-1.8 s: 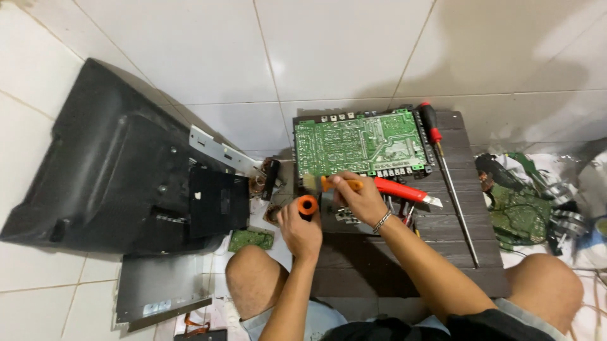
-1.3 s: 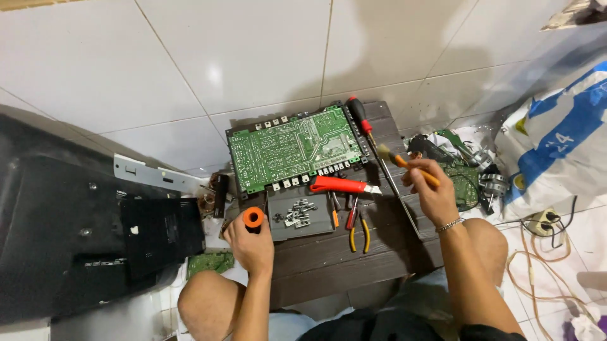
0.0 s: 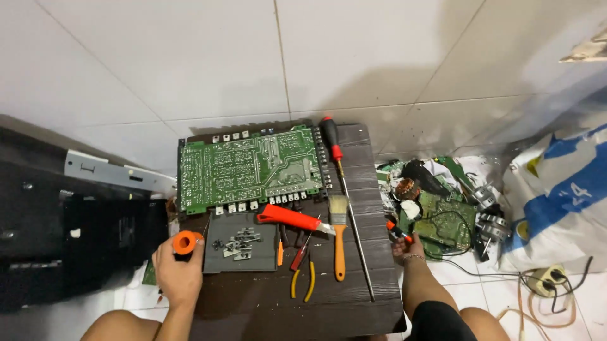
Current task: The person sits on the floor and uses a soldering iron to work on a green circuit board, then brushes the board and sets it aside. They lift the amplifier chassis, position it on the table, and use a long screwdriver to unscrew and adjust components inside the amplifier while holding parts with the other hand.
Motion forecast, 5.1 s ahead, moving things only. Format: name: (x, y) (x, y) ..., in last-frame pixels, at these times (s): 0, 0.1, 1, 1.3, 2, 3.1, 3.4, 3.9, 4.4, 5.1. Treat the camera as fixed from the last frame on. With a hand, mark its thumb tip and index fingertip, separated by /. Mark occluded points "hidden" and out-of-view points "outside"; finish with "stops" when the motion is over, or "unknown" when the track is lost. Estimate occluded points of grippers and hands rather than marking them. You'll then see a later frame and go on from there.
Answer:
orange solder spool: (184, 243) (184, 242) (228, 241) (249, 198) (252, 138) (257, 141) stops
orange and black soldering iron: (396, 230) (397, 230) (307, 187) (291, 178) (333, 147) (330, 154) (330, 154) (326, 155) stops
left hand: (200, 244)/(182, 239) (199, 244)/(181, 239) (246, 245)/(231, 228) (266, 206)/(251, 184) (261, 147)/(247, 142) (264, 149)/(251, 143) stops
right hand: (420, 231)/(407, 238) (416, 228)/(406, 236) (298, 194)/(295, 174) (283, 187)/(283, 174) (341, 145)/(334, 136) (335, 152)/(329, 147) (337, 151)/(331, 146) (331, 154)/(325, 150) stops

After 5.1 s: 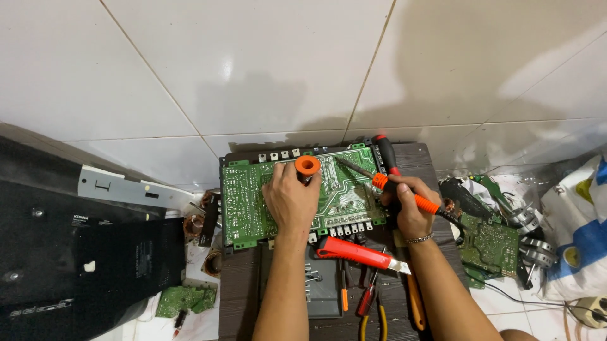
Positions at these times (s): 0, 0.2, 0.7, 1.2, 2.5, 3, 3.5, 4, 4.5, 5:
orange-handled paintbrush: (412, 284) (412, 284) (412, 284) (412, 284) (412, 284) (412, 284) (412, 284) (412, 284) (412, 284) (393, 275)
orange solder spool: (307, 166) (307, 166) (306, 166) (306, 166) (301, 161) (224, 234) (203, 315) (217, 317) (234, 312) (228, 302)
orange and black soldering iron: (391, 186) (391, 186) (391, 187) (391, 187) (409, 183) (502, 216) (440, 262) hidden hidden hidden
left hand: (317, 174)/(302, 168) (316, 174)/(301, 169) (317, 174)/(301, 168) (316, 175)/(301, 169) (319, 169)/(302, 162) (250, 237)/(229, 220) (230, 312)/(202, 309) (241, 309)/(221, 321) (252, 322)/(223, 307) (220, 216)/(195, 200)
right hand: (400, 186)/(389, 179) (400, 186)/(389, 180) (400, 186)/(389, 180) (399, 187)/(388, 180) (424, 182)/(407, 172) (521, 215)/(508, 219) (453, 259)/(447, 263) (455, 256)/(450, 256) (428, 236)/(430, 235) (389, 288)/(394, 238)

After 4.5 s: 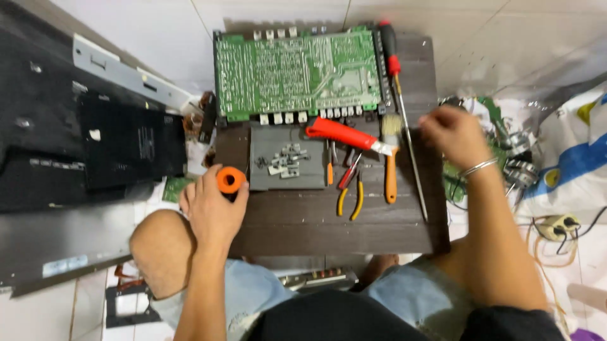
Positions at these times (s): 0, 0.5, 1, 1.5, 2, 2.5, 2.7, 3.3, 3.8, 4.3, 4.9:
orange-handled paintbrush: (391, 157) (380, 151) (362, 64) (302, 20) (246, 34) (264, 61) (309, 17) (355, 139) (380, 136) stops
large green amplifier circuit board: (299, 76) (299, 76) (287, 66) (287, 64) (294, 62) stops
gray tray of metal clips: (287, 159) (287, 159) (287, 159) (287, 159) (287, 159) (287, 159) (287, 159) (287, 159) (289, 157) (288, 164) (286, 178)
red utility knife: (347, 135) (347, 135) (347, 135) (347, 135) (347, 135) (347, 135) (347, 135) (347, 135) (349, 135) (343, 141) (350, 154)
small red screwdriver: (346, 176) (346, 176) (346, 176) (346, 176) (346, 176) (346, 176) (346, 176) (346, 176) (346, 176) (338, 184) (339, 198)
left hand: (246, 185)/(219, 169) (214, 80)/(189, 67) (219, 64)/(202, 47) (219, 64)/(204, 47) (222, 63)/(207, 48) (222, 62)/(209, 48) (220, 62)/(207, 48) (226, 57)/(210, 39) (288, 134)/(281, 110) (295, 148)/(285, 129) (300, 127)/(296, 130)
right hand: (421, 124)/(424, 126) (375, 169)/(388, 125) (382, 80)/(367, 63) (304, 29)/(310, 22) (264, 54)/(259, 50) (272, 83)/(274, 75) (313, 44)/(325, 34) (369, 169)/(373, 143) (354, 155)/(356, 128) (342, 160)/(345, 128) (340, 157)/(349, 132)

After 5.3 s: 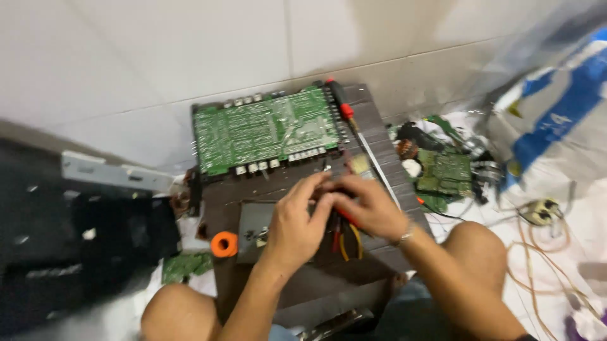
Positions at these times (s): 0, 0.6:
left hand: (332, 196)/(332, 175) (189, 167)/(197, 164)
right hand: (330, 198)/(326, 190) (371, 118)/(374, 107)

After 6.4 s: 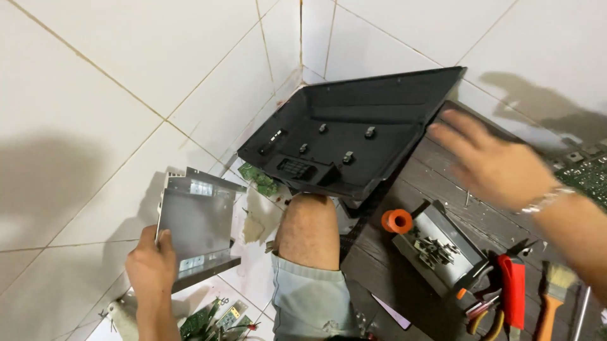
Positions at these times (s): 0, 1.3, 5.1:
silver metal amplifier chassis: (199, 227) (207, 245) outside
large black plastic TV back cover: (346, 133) (249, 53) (466, 120)
left hand: (163, 237)/(160, 231) (173, 260)/(169, 254) (435, 125)/(430, 122)
right hand: (464, 162)/(444, 123) (297, 37)/outside unknown

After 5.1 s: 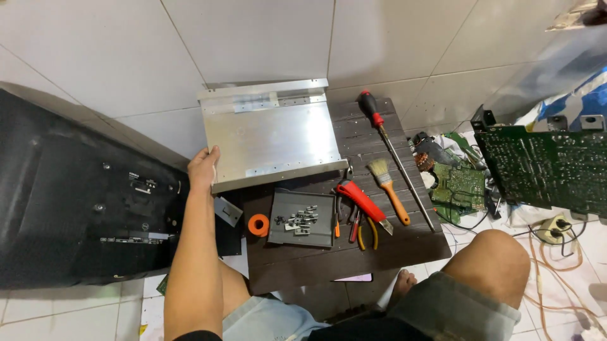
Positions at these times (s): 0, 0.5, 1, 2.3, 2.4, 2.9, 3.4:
large green amplifier circuit board: hidden hidden (431, 94) (299, 113) (291, 119) (283, 138) (284, 143)
silver metal amplifier chassis: (272, 134) (281, 142) (269, 170) stops
left hand: (219, 149)/(217, 149) (239, 156)/(234, 158) (223, 145)/(222, 156) (199, 123)/(215, 127) (198, 123)/(210, 128) (220, 133)/(215, 134) (224, 147)/(213, 143)

